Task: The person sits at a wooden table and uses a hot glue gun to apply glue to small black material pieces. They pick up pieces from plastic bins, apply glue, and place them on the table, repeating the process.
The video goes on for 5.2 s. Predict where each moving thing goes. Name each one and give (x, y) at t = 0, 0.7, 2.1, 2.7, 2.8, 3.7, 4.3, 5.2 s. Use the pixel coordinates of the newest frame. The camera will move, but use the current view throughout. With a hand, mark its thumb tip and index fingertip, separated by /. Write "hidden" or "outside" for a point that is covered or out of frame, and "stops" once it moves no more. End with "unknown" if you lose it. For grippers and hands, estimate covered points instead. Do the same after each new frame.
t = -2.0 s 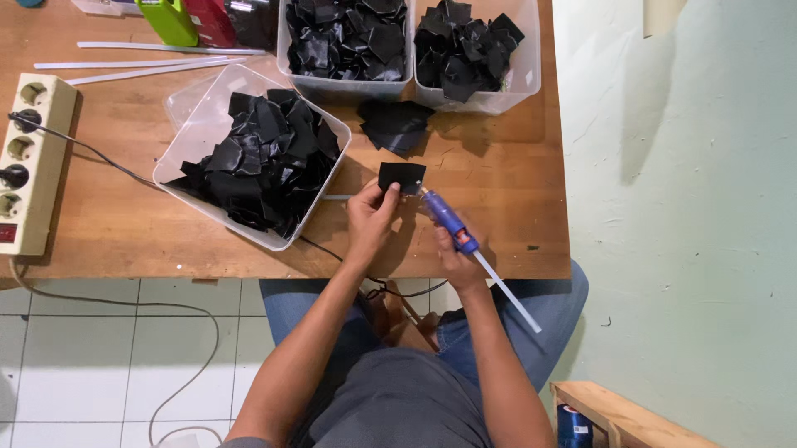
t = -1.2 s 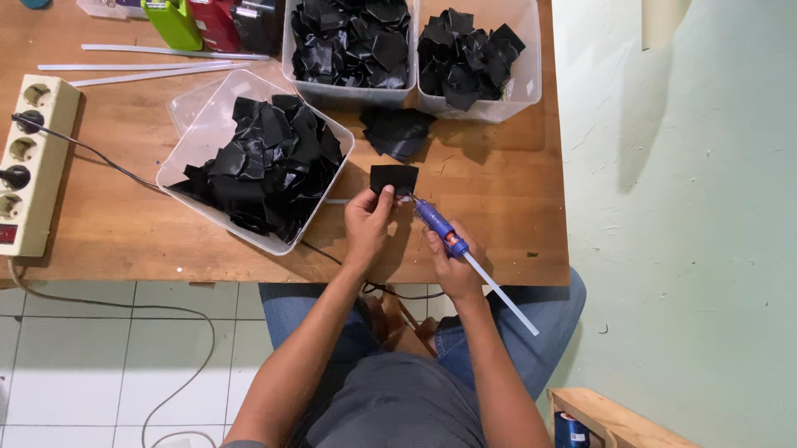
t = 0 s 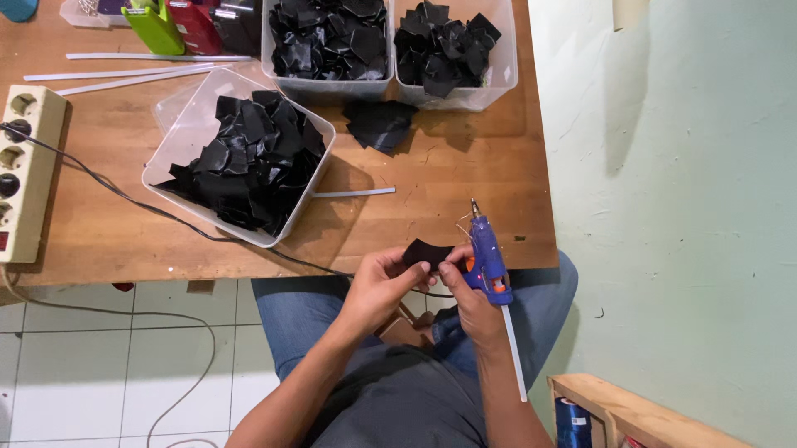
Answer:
blue hot glue gun: (487, 255) (497, 251) (486, 272) (486, 268) (488, 266) (490, 254) (497, 206) (494, 205)
left hand: (433, 265)/(434, 269) (441, 282)/(439, 270) (414, 260)/(422, 246) (433, 274)/(444, 256) (435, 276)/(442, 259) (234, 207)/(209, 157) (384, 131)/(382, 114) (375, 128)/(374, 123)
right hand: (443, 261)/(453, 260) (456, 259)/(461, 257) (450, 281)/(453, 267) (446, 267)/(456, 269) (442, 269)/(454, 260) (462, 262)/(453, 255) (478, 213)/(469, 218) (476, 212)/(467, 218)

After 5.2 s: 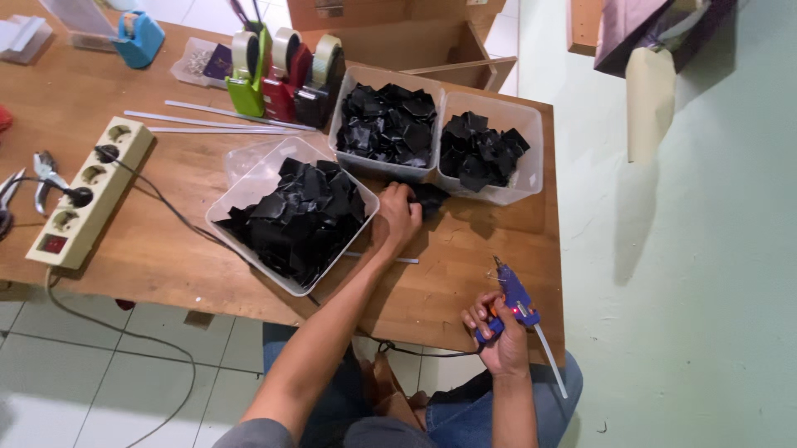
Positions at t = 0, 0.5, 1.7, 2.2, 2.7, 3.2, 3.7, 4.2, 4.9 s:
blue hot glue gun: (513, 294) (514, 294) (515, 298) (520, 299) (492, 298) (484, 316) (476, 321) (489, 299) (489, 299)
small black fabric piece: hidden hidden (420, 201) (450, 257) (444, 298) (432, 282) (436, 283) (438, 288) (447, 297)
left hand: (412, 205)/(412, 200) (417, 200)/(413, 200) (419, 204)/(420, 199) (456, 260)/(468, 260) (456, 307)/(455, 298) (440, 283)/(438, 271) (441, 288)/(443, 279) (443, 289)/(444, 283) (451, 297)/(455, 293)
right hand: (495, 297)/(486, 301) (498, 298)/(487, 301) (487, 305)/(489, 309) (501, 312)/(487, 290) (460, 305)/(463, 302) (474, 315)/(463, 312) (469, 317)/(470, 332) (457, 303)/(462, 291) (460, 303)/(463, 295)

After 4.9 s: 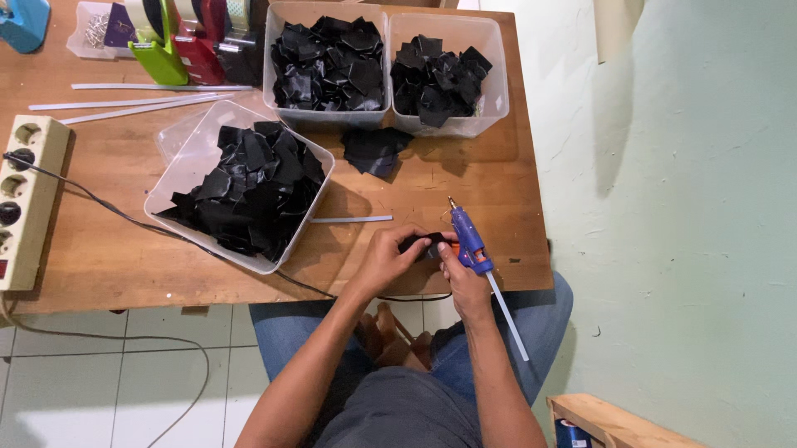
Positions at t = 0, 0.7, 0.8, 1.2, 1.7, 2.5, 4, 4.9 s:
blue hot glue gun: (468, 238) (464, 247) (462, 247) (456, 245) (458, 254) (471, 309) (486, 286) (467, 304)
small black fabric piece: (423, 244) (417, 253) (417, 252) (412, 244) (411, 260) (403, 292) (422, 315) (419, 320)
left hand: (426, 245)/(430, 240) (421, 236)/(422, 250) (418, 236)/(421, 247) (427, 250)/(426, 248) (429, 259)/(425, 260) (390, 274)/(397, 269) (423, 292)/(432, 284) (423, 292)/(431, 305)
right hand: (439, 247)/(441, 238) (438, 250)/(433, 241) (437, 252)/(432, 243) (438, 255)/(434, 249) (431, 259)/(431, 261) (453, 314)/(445, 303) (446, 293)/(443, 276) (437, 301)/(432, 296)

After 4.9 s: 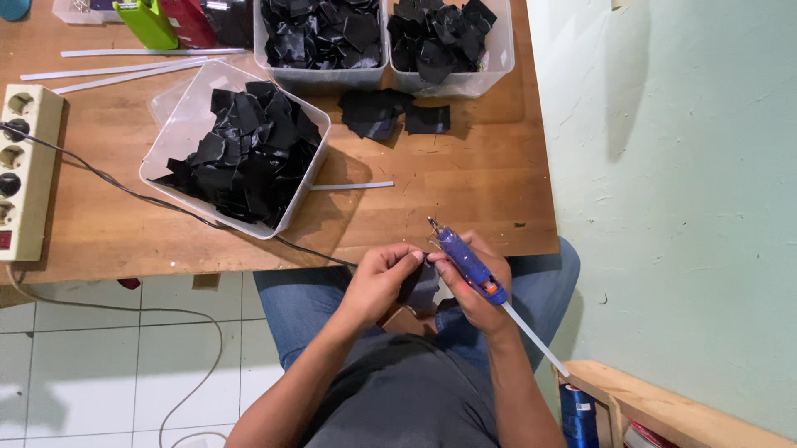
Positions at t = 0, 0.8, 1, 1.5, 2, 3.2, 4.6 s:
blue hot glue gun: (468, 264) (465, 252) (468, 250) (458, 250) (477, 244) (460, 260) (476, 259)
small black fabric piece: (420, 281) (419, 275) (422, 281) (419, 264) (422, 252) (395, 227) (421, 249)
left hand: (424, 255)/(432, 267) (429, 266)/(430, 260) (423, 259)/(425, 256) (421, 249)/(420, 245) (425, 260)/(422, 260) (394, 238)/(399, 240) (423, 263)/(424, 268)
right hand: (437, 262)/(432, 257) (434, 259)/(435, 255) (440, 257)/(441, 254) (429, 272)/(433, 252) (439, 258)/(447, 239) (444, 267)/(438, 261) (447, 261)/(443, 257)

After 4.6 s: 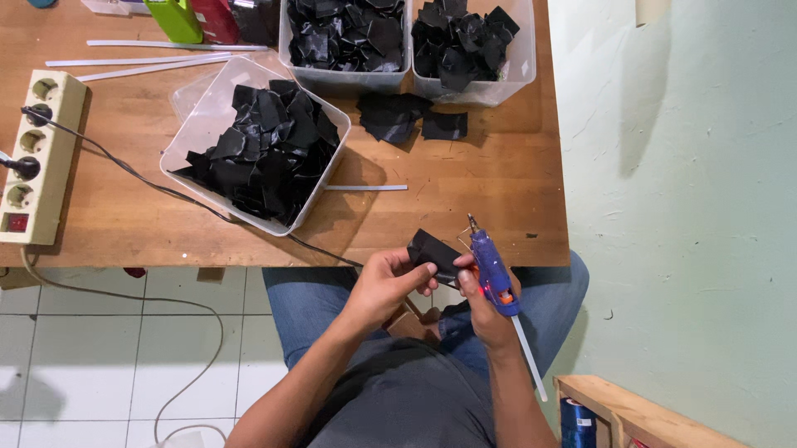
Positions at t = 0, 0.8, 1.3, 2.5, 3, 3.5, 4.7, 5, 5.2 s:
blue hot glue gun: (491, 268) (485, 268) (486, 267) (473, 266) (473, 267) (476, 264) (490, 260) stops
small black fabric piece: (436, 255) (433, 254) (433, 258) (421, 263) (420, 262) (426, 263) (449, 259) stops
left hand: (437, 268)/(437, 273) (437, 269)/(437, 272) (440, 272)/(438, 277) (438, 278)/(438, 274) (437, 275)/(436, 275) (442, 281)/(442, 279) (406, 245)/(432, 245) (443, 269)/(444, 254) (442, 269)/(440, 263)
right hand: (461, 268)/(458, 264) (449, 266)/(452, 268) (453, 265)/(456, 263) (445, 267)/(443, 260) (444, 268)/(443, 262) (447, 266)/(448, 256) (456, 264)/(465, 264) stops

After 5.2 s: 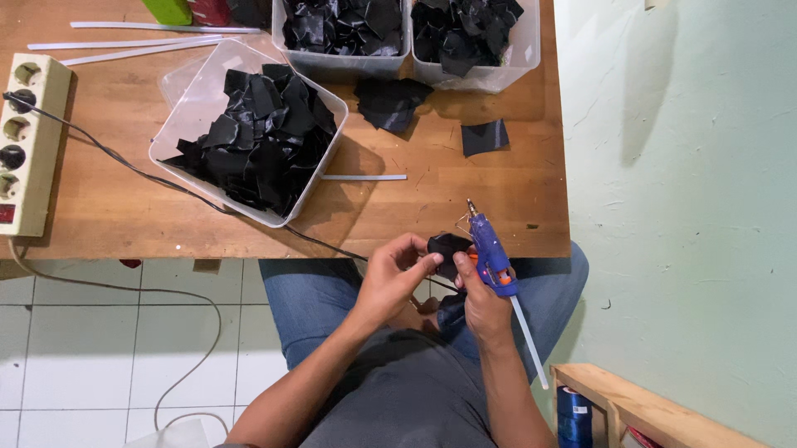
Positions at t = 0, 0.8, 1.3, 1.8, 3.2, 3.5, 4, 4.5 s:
blue hot glue gun: (491, 251) (478, 275) (472, 266) (476, 269) (478, 251) (492, 252) stops
small black fabric piece: (447, 253) (421, 228) (422, 234) (428, 231) (437, 242) (415, 221) (317, 157) hidden
left hand: (441, 260)/(439, 253) (411, 238)/(417, 225) (409, 244)/(420, 231) (423, 251)/(427, 241) (436, 256)/(433, 254) (407, 236)/(415, 230) (306, 176)/(294, 153) (386, 216)/(398, 213)
right hand: (454, 254)/(462, 251) (469, 276)/(463, 277) (461, 264)/(469, 270) (437, 262)/(444, 251) (444, 256)/(453, 254) (457, 250)/(456, 250) (457, 247)/(454, 248) (461, 252)/(459, 257)

